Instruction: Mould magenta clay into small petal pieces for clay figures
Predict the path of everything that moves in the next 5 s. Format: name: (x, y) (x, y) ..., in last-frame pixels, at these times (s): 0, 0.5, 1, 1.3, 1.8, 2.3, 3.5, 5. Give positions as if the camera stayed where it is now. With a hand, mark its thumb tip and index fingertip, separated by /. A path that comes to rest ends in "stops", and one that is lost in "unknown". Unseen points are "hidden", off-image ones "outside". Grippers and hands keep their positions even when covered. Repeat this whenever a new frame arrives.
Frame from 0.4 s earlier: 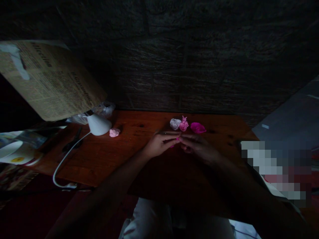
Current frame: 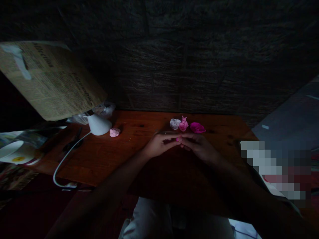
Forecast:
small magenta clay strip: (178, 139) (177, 136) (176, 137) (176, 137) (178, 139) (178, 139) (172, 128) (176, 134)
left hand: (179, 144)/(182, 136) (180, 142)/(181, 136) (178, 140)/(179, 137) (179, 141)/(181, 134) (179, 141)/(181, 138) (179, 142)/(182, 137) (176, 131)/(175, 131) (181, 136)/(180, 137)
right hand: (177, 140)/(175, 143) (178, 137)/(176, 139) (178, 137)/(176, 141) (178, 138)/(176, 141) (179, 136)/(178, 142) (179, 137)/(178, 142) (180, 134)/(177, 134) (179, 139)/(176, 139)

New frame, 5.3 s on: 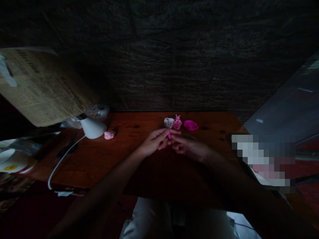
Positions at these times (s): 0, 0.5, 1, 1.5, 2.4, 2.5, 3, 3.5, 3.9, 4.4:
small magenta clay strip: (169, 135) (169, 132) (170, 132) (169, 132) (169, 133) (169, 132) (168, 132) (163, 129) (163, 130) (167, 134)
left hand: (170, 130)/(177, 132) (167, 128)/(176, 133) (170, 132)/(173, 134) (170, 133)/(171, 133) (170, 132)/(172, 135) (170, 131)/(172, 135) (169, 131)/(171, 133) (167, 131)/(167, 133) (167, 132)/(165, 135) (169, 133)/(173, 133)

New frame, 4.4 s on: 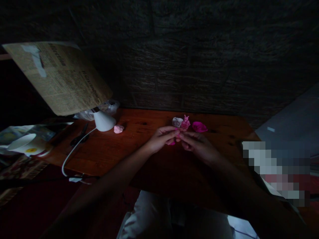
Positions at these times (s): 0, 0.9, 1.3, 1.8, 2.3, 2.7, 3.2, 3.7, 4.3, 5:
left hand: (179, 132)/(183, 132) (178, 130)/(181, 134) (178, 130)/(182, 133) (178, 130)/(181, 133) (179, 132)/(181, 133) (178, 131)/(179, 133) stops

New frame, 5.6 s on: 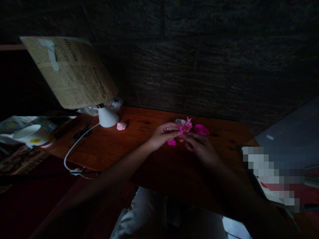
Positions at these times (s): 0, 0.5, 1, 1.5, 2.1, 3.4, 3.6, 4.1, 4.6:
small magenta clay strip: (181, 130) (182, 132) (171, 119) (177, 125) (177, 125) (182, 133) stops
left hand: (182, 134)/(181, 128) (183, 136)/(182, 131) (175, 125)/(175, 120) (176, 127)/(178, 119) (179, 131)/(181, 122) (184, 134)/(185, 133) stops
right hand: (182, 135)/(180, 139) (182, 136)/(181, 140) (177, 146)/(176, 148) (181, 144)/(180, 146) (182, 144)/(181, 143) (184, 137)/(181, 136) (182, 137)/(179, 136) (182, 137)/(179, 134) (180, 140)/(178, 137)

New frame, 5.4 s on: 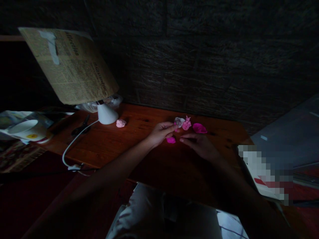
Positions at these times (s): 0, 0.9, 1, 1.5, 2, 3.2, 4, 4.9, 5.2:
small magenta clay strip: (175, 124) (176, 126) (178, 130) (183, 142) (185, 158) stops
left hand: (180, 126)/(178, 130) (181, 130)/(177, 131) (183, 134)/(179, 134) (187, 150)/(184, 145) (186, 164)/(184, 160) (184, 134)/(186, 132) (184, 137)/(185, 131) (186, 136)/(186, 130) (186, 134)/(186, 130)
right hand: (180, 140)/(178, 140) (182, 138)/(179, 139) (182, 138)/(179, 138) (183, 138)/(182, 137) (183, 135)/(184, 138) (188, 130)/(184, 133) (185, 132)/(183, 134) (185, 131)/(181, 134) (185, 132)/(182, 131)

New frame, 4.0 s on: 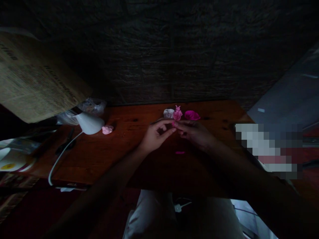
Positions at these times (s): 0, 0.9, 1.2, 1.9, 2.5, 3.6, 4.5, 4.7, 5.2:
tiny magenta clay bit: (175, 124) (175, 123) (173, 121) (172, 122) (170, 121) (167, 120) (169, 122) (172, 124) (173, 123)
left hand: (175, 129)/(176, 123) (176, 128)/(176, 122) (175, 126)/(175, 121) (173, 123)/(174, 122) (171, 120)/(170, 124) (172, 122)/(170, 125) (173, 123)/(172, 125) (174, 126)/(173, 127) (175, 126)/(175, 127)

